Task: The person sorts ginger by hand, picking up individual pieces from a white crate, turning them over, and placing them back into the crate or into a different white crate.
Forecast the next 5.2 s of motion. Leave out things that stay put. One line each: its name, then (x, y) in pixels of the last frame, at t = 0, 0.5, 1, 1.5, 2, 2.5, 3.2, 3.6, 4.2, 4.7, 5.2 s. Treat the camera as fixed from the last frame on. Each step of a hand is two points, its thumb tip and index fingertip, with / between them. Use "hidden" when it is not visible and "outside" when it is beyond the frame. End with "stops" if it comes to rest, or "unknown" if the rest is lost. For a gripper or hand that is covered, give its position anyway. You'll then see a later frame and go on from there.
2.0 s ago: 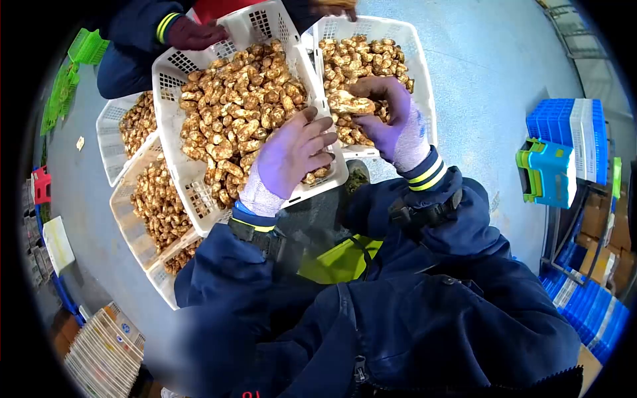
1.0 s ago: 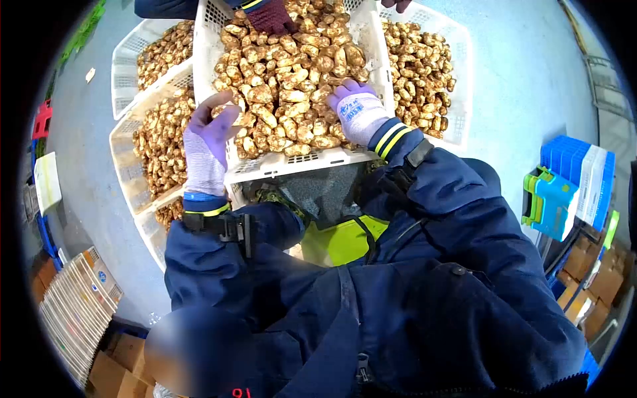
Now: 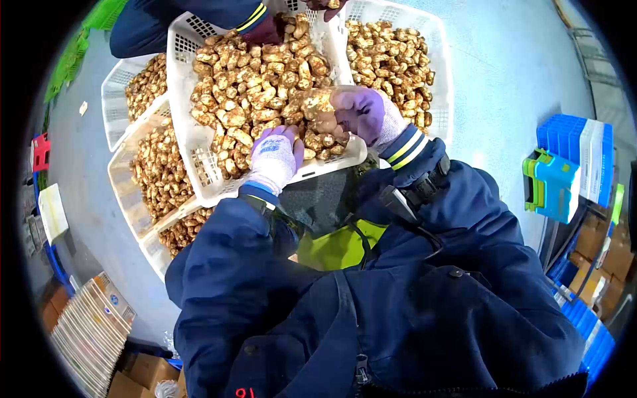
large pale ginger piece: hidden hidden (312, 132) (315, 89) (321, 88) (304, 94) (278, 115) (280, 113) hidden hidden hidden
small pale ginger piece: hidden hidden hidden hidden hidden (275, 141) (279, 137) (263, 134) (240, 132) (229, 148) hidden
left hand: (300, 143)/(294, 131) (294, 139)/(294, 130) (296, 146)/(294, 136) (307, 142)/(304, 132) (300, 126)/(298, 119) (279, 104)/(287, 113) (271, 111)/(275, 92) (282, 124)/(283, 101) (230, 125)/(229, 107) (228, 133)/(232, 125) (300, 147)/(290, 130)
right hand: (339, 94)/(328, 99) (324, 149)/(305, 141) (328, 125)/(311, 119) (336, 99)/(312, 78) (337, 81)/(306, 83) (305, 111)/(297, 78) (292, 126)/(284, 101) (290, 127)/(298, 110) (307, 145)/(293, 139) (301, 89)/(291, 87) (310, 95)/(307, 88)

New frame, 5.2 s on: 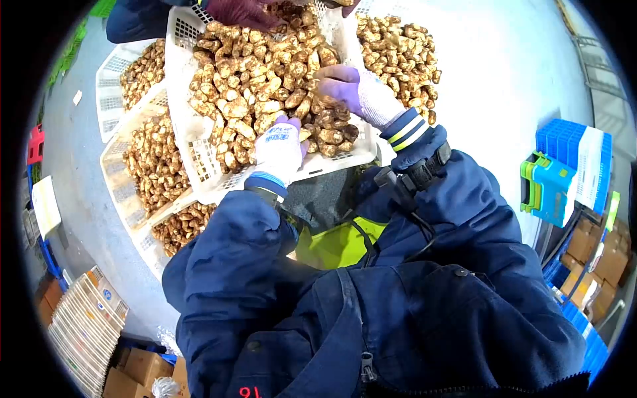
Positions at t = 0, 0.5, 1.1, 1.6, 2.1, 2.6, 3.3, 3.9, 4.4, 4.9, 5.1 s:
mottled ginger piece: (321, 94) (294, 116) hidden hidden hidden hidden hidden hidden hidden hidden hidden
oblong ginger piece: hidden hidden hidden hidden hidden (274, 127) (336, 61) hidden hidden hidden hidden
rounded ginger piece: hidden hidden hidden hidden hidden (244, 157) (221, 148) (214, 123) (203, 124) hidden hidden
left hand: (306, 142)/(296, 123) (280, 131)/(289, 129) (264, 124)/(256, 114) (272, 149)/(264, 117) (274, 152)/(270, 124) (263, 119)/(268, 122) (201, 125)/(227, 116) (211, 130)/(217, 112) (197, 137)/(195, 123) (242, 126)/(256, 118) (243, 134)/(257, 121)
right hand: (323, 88)/(319, 80) (293, 116)/(285, 110) (394, 48)/(390, 20) (319, 117)/(303, 93) (312, 115)/(301, 98) (289, 133)/(269, 105) (359, 62)/(334, 70) (296, 85)/(306, 68) (299, 111)/(294, 88) (269, 121)/(279, 92) (271, 106)/(263, 72)

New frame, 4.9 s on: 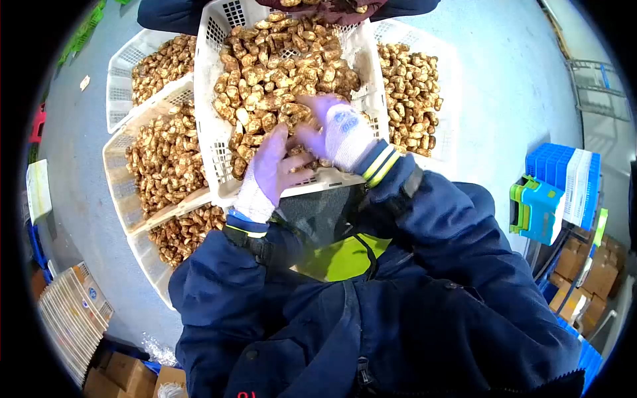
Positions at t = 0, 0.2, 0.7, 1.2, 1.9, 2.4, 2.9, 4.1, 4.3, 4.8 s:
small tan ginger piece: hidden (280, 162) (236, 158) (230, 154) hidden hidden hidden hidden hidden hidden
pale tapered ginger piece: hidden hidden hidden hidden hidden hidden hidden (264, 164) (264, 161) (254, 154)
pale oval ginger piece: hidden hidden hidden hidden hidden hidden hidden hidden (290, 136) (273, 133)
left hand: (278, 132)/(286, 128) (278, 140)/(290, 129) (241, 142)/(237, 120) (226, 127)/(227, 119) (324, 136)/(316, 130) (260, 132)/(256, 110) (234, 127)/(224, 109) (272, 144)/(278, 126) (261, 135)/(281, 113) (229, 115)/(276, 107)
right hand: (302, 131)/(312, 106) (305, 117)/(299, 85) (335, 100)/(326, 86) (282, 128)/(273, 117) (343, 136)/(335, 137) (366, 111)/(365, 95) (290, 154)/(283, 121) (327, 102)/(332, 98) (308, 103)/(307, 98) (306, 99)/(315, 96)

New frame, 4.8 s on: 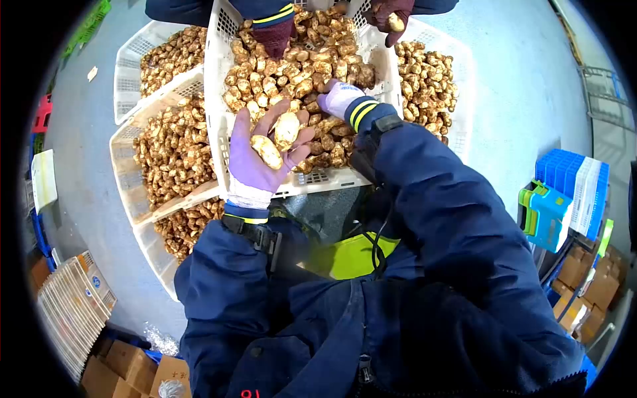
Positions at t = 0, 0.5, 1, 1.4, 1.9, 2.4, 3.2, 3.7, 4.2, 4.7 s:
pale tapered ginger piece: (266, 151) (247, 147) (417, 92) hidden hidden hidden hidden hidden hidden hidden
pale oval ginger piece: (286, 130) (255, 126) (444, 88) hidden hidden hidden hidden hidden hidden hidden
stubby mottled ginger piece: hidden hidden hidden hidden (291, 132) (242, 119) (274, 158) hidden hidden hidden
large oblong ginger piece: hidden hidden hidden hidden hidden hidden hidden (345, 133) (308, 132) hidden
left hand: (241, 111)/(289, 103) (269, 130)/(250, 110) (302, 71)/(325, 61) (246, 100)/(266, 92) (274, 121)/(287, 112) (234, 119)/(241, 108) (286, 140)/(288, 119) (322, 149)/(321, 119) (319, 145)/(320, 132) (258, 118)/(263, 105)
right hand: (319, 95)/(328, 91) (325, 99)/(323, 89) (480, 92)/(471, 56) (348, 136)/(349, 125) (335, 98)/(331, 90) (324, 114)/(328, 102) (375, 116)/(372, 95) (357, 130)/(339, 129) (322, 156)/(320, 146) (414, 84)/(397, 86)

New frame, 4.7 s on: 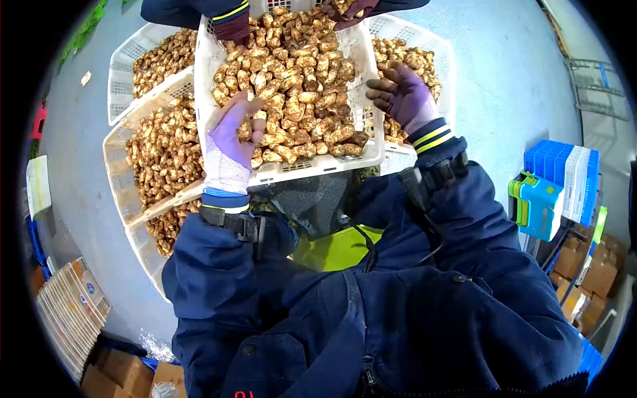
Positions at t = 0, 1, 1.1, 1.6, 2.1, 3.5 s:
speckled ginger piece: (245, 129) (266, 139) (266, 144) (241, 132) (264, 131) hidden
whitish ginger piece: hidden (333, 131) (332, 104) (253, 119) (283, 125) hidden
left hand: (243, 104)/(248, 94) (278, 123)/(278, 119) (273, 120)/(280, 116) (240, 107)/(245, 89) (238, 99)/(287, 94) (270, 114)/(276, 113)
right hand: (388, 70)/(374, 74) (345, 129)/(341, 123) (338, 110)/(343, 104) (303, 104)/(301, 90) (342, 103)/(323, 92) (323, 70)/(316, 59)

